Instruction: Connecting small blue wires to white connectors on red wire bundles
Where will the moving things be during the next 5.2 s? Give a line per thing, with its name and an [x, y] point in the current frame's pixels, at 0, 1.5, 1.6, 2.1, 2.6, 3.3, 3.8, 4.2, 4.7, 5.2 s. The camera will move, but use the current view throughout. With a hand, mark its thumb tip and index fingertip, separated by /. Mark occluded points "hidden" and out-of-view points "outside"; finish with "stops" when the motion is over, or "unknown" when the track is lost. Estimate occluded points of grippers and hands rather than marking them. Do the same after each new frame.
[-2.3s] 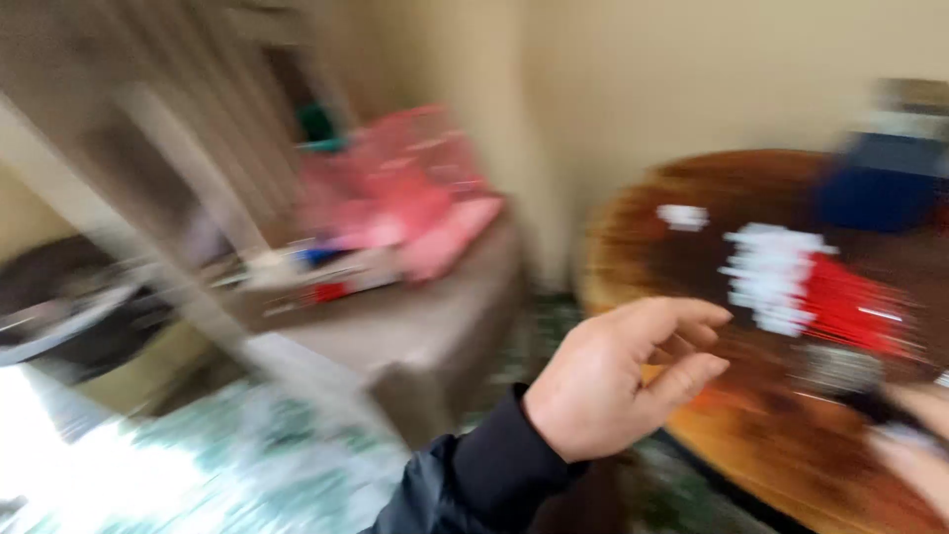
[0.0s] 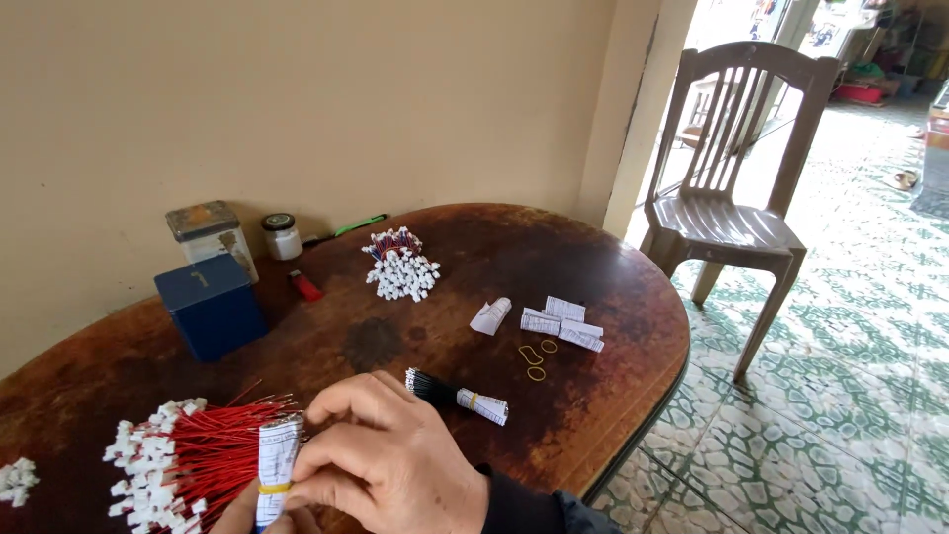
large bundle of blue wires: [273, 504] outside outside outside outside [238, 533] outside outside outside outside
white printed paper wrapper: [277, 467] [244, 496] [249, 498] [244, 500] [234, 498] [245, 517] [224, 513] [188, 500] [248, 504] [190, 505]
yellow rubber band: [274, 488] [256, 507] [262, 508] [258, 507] [239, 514] [229, 525] [222, 533] [227, 509] [273, 502] [351, 391]
left hand: [267, 476]/[303, 442] [271, 527]/[293, 516] [274, 528]/[298, 507] [266, 529]/[293, 513] [253, 530]/[264, 470] outside/[233, 506] outside/[224, 507] outside/[217, 497] outside/[266, 505] outside/[228, 523]
right hand: [284, 489]/[298, 466] [271, 513]/[282, 509] [279, 513]/[294, 513] [274, 507]/[288, 512] [266, 508]/[277, 514] [273, 498]/[265, 502] outside [267, 510]/[266, 522] [311, 474]/[302, 481] [360, 383]/[358, 390]

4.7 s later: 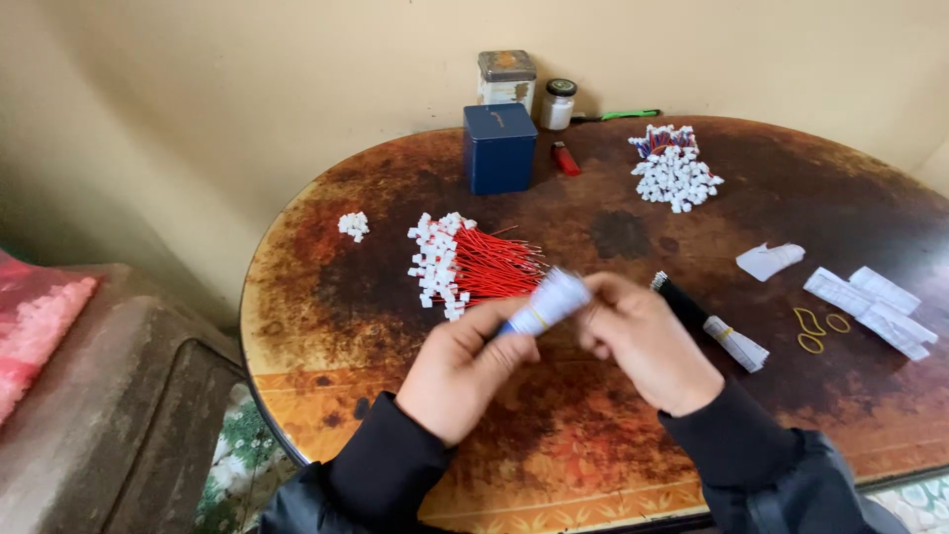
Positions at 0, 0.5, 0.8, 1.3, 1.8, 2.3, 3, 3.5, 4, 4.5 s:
large bundle of blue wires: [509, 328] [475, 318] [501, 323] [527, 338] [523, 361] [532, 370] [668, 359] [584, 338] [563, 360] [576, 378]
white printed paper wrapper: [549, 303] [506, 281] [523, 300] [542, 321] [555, 316] [557, 313] [620, 297] [863, 250] stops
yellow rubber band: [540, 316] [644, 256] [717, 256] [821, 318] stops
left hand: [534, 345]/[543, 313] [492, 314]/[510, 312] [501, 334]/[503, 310] [515, 352]/[523, 316] [529, 347]/[552, 351] [527, 344]/[541, 338] [539, 373]/[590, 311] [528, 359]/[554, 320] [552, 378]/[547, 356] [569, 402]/[566, 361]
right hand: [574, 310]/[568, 312] [654, 252]/[651, 258] [730, 251]/[721, 259] [817, 308]/[826, 313] [553, 330]/[546, 289] [569, 322]/[567, 268] [645, 308]/[627, 256] [894, 251]/[885, 237] [672, 314]/[676, 267] [670, 340]/[675, 291]

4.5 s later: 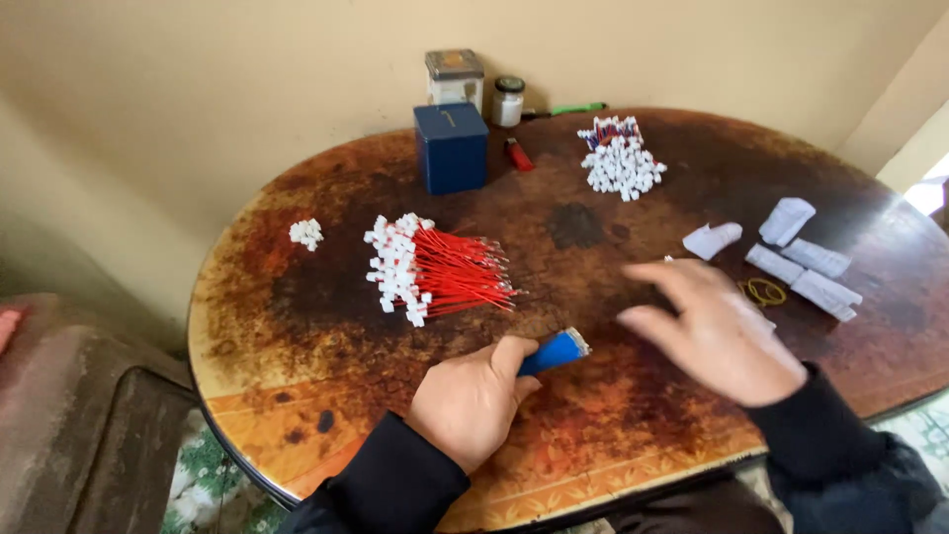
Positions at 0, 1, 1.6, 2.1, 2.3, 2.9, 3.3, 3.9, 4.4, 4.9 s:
large bundle of blue wires: [534, 360] [514, 344] [527, 329] [533, 327] [572, 300] [656, 318] [625, 334] stops
black wire bundle wrapped in paper: [668, 294] [708, 300] stops
small bunch of blue wires: hidden hidden [507, 342] [508, 345] [527, 355] [483, 338] [493, 343] [482, 323] [500, 312] [519, 297]
left hand: [534, 386]/[528, 348] [511, 339]/[512, 335] [502, 333]/[500, 334] [500, 331]/[500, 330] [494, 333]/[497, 330] [446, 314]/[452, 312] [459, 319]/[462, 313] [442, 307]/[443, 279] [377, 284]/[387, 277] [420, 326]/[427, 315]
right hand: [624, 318]/[626, 271] [541, 365]/[562, 395] [545, 352]/[557, 380] [542, 352]/[555, 374] [568, 318]/[572, 351] [665, 337]/[694, 329] [601, 308]/[603, 281] [487, 335]/[508, 363] [496, 322]/[495, 333] [499, 304]/[507, 316]

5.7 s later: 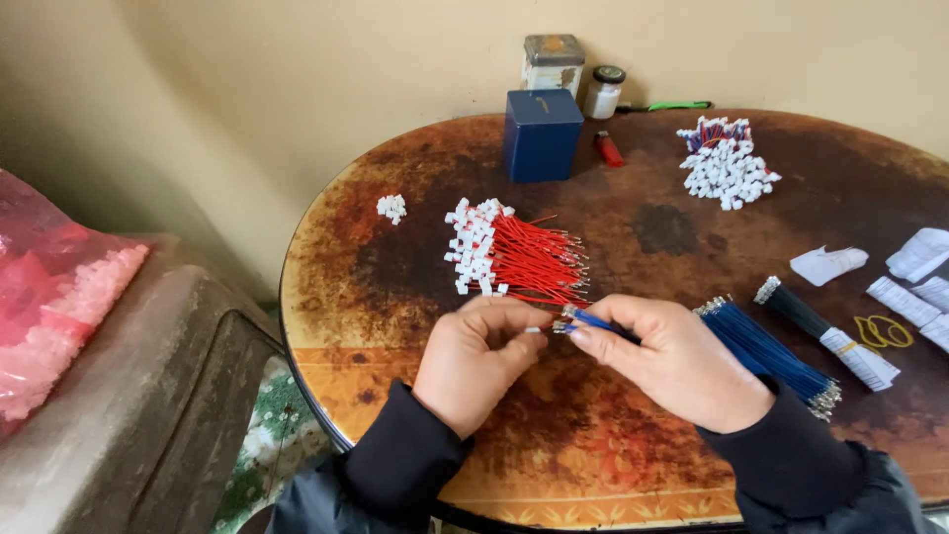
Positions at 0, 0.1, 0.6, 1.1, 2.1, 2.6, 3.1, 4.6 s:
small bunch of blue wires: [598, 323] [601, 326] [598, 329] [611, 313] [589, 331] [599, 325] [622, 302] [581, 336]
left hand: [541, 337]/[547, 322] [552, 340]/[553, 327] [552, 341]/[554, 338] [532, 328]/[535, 311] [530, 348]/[530, 319] [524, 336]/[523, 317] [505, 317]/[509, 300] [529, 344]/[528, 318]
right hand: [577, 337]/[581, 348] [576, 338]/[573, 346] [567, 345]/[572, 351] [584, 320]/[578, 320] [573, 344]/[567, 338] [578, 336]/[585, 341] [595, 312]/[593, 320] [570, 348]/[573, 343]

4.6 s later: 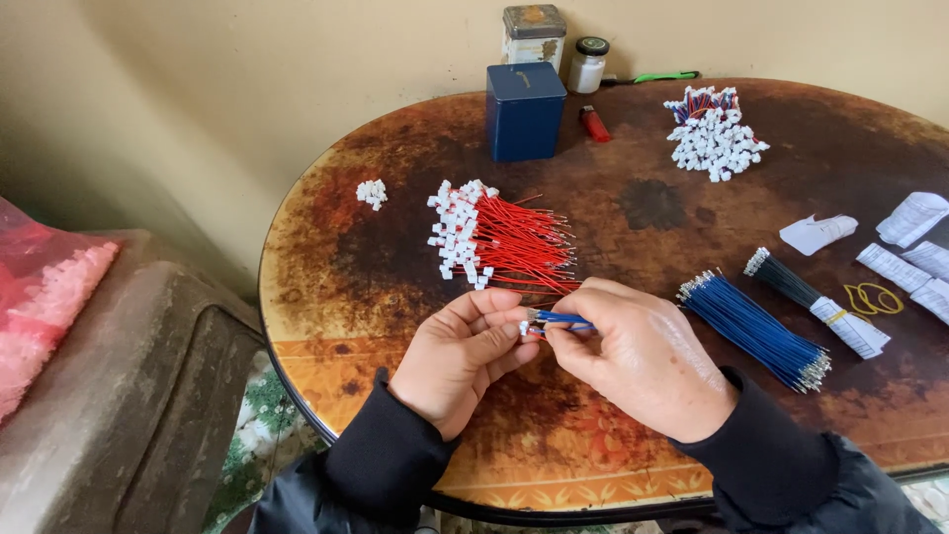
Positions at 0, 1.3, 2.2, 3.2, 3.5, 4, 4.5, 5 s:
small bunch of blue wires: [566, 319] [568, 295] [562, 306] [568, 306] [566, 316] [566, 320] [581, 277] [578, 277]
red wire with white connector: [537, 331] [552, 363] stops
red wire with white connector: hidden [528, 312] [539, 321] [548, 329] [542, 330] [536, 327] [555, 342] [570, 343]
left hand: [514, 330]/[513, 303] [490, 318]/[490, 312] [531, 318]/[534, 324] [521, 330]/[527, 316] [515, 326]/[518, 310] [518, 328]/[517, 310] [504, 326]/[504, 311] [449, 297]/[451, 285]
right hand: [555, 332]/[558, 327] [571, 301]/[570, 314] [555, 320]/[555, 331] [565, 310]/[566, 305] [553, 327]/[554, 326] [551, 324]/[556, 331] [564, 284]/[577, 310] [576, 286]/[572, 294]

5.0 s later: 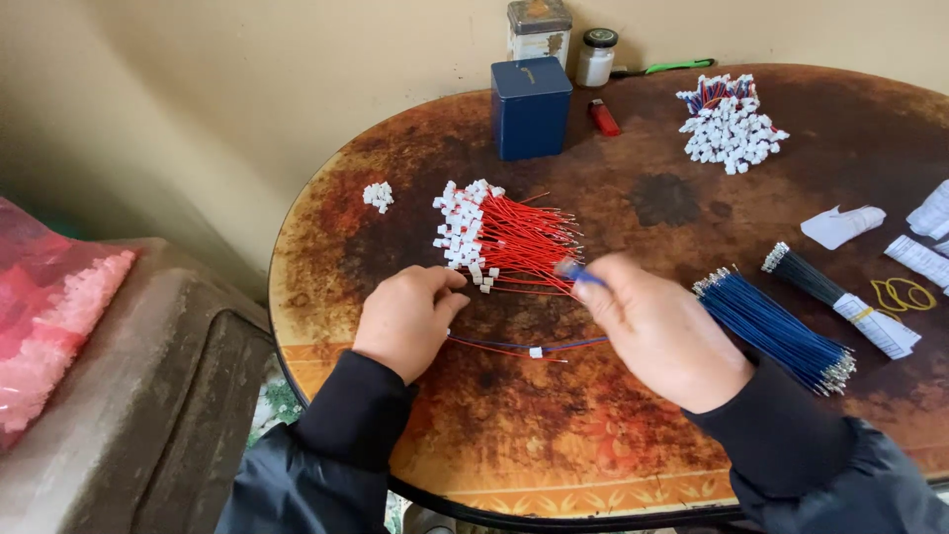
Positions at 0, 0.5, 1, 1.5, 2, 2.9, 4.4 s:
small bunch of blue wires: [586, 276] [557, 333] [553, 332] [542, 350] [580, 306] [589, 300] [568, 310]
red wire with white connector: [500, 349] [492, 350] [520, 365] [557, 386] stops
red wire with white connector: [578, 344] [545, 354] [534, 350] [523, 364] [565, 376] stops
red wire with white connector: hidden hidden hidden [532, 282] [536, 301] [555, 322] [543, 321]
left hand: [456, 297]/[458, 285] [455, 340]/[453, 337] [517, 371]/[514, 362] [488, 292]/[483, 287] [505, 297]/[505, 299] [519, 309]/[523, 292] [526, 327]/[526, 290]
right hand: [583, 286]/[580, 293] [543, 345]/[556, 342] [538, 351]/[558, 345] [533, 369]/[545, 358] [563, 318]/[570, 321] [560, 312]/[556, 310] [562, 319]/[563, 313]

